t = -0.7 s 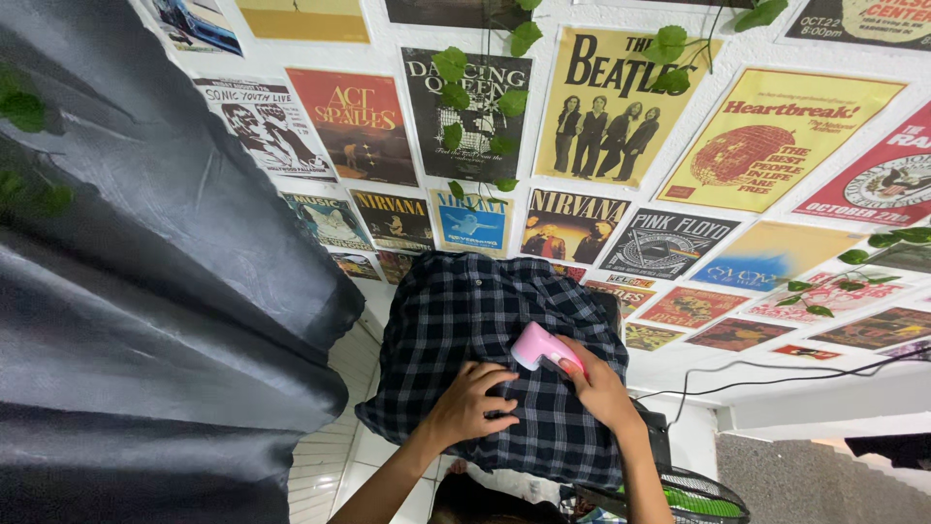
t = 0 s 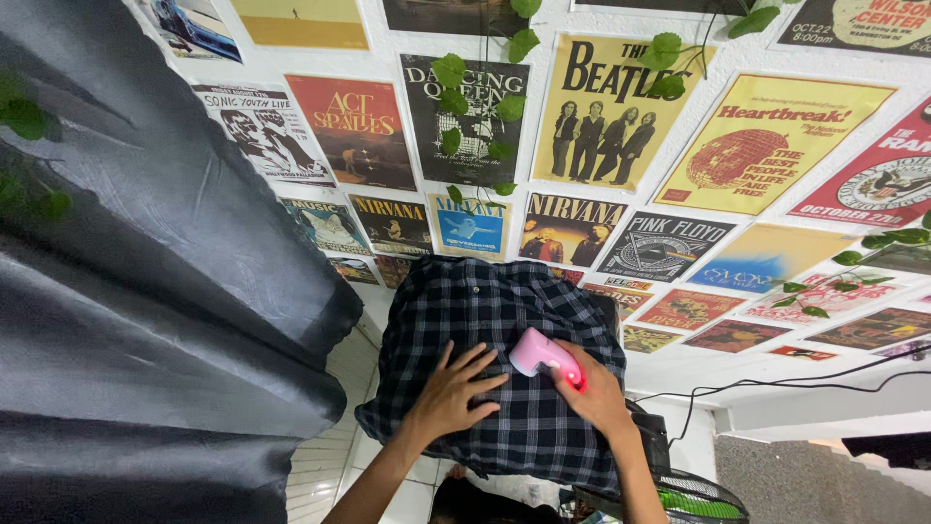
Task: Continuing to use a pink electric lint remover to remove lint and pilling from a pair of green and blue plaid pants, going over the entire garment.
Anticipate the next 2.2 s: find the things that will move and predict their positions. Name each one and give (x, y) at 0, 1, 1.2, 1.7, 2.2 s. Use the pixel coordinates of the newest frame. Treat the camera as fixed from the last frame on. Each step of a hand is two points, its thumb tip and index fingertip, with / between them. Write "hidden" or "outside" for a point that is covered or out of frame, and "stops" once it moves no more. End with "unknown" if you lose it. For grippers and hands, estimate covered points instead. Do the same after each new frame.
pink electric lint remover: (545, 357) (543, 361) (543, 360) (526, 375) (517, 378)
left hand: (499, 414)/(507, 384) (483, 422)/(513, 392) (488, 421)/(498, 387) (488, 423)/(490, 366) (487, 425)/(491, 363)
right hand: (553, 378)/(556, 350) (542, 386)/(553, 351) (548, 379)/(553, 351) (528, 396)/(529, 360) (519, 398)/(518, 366)

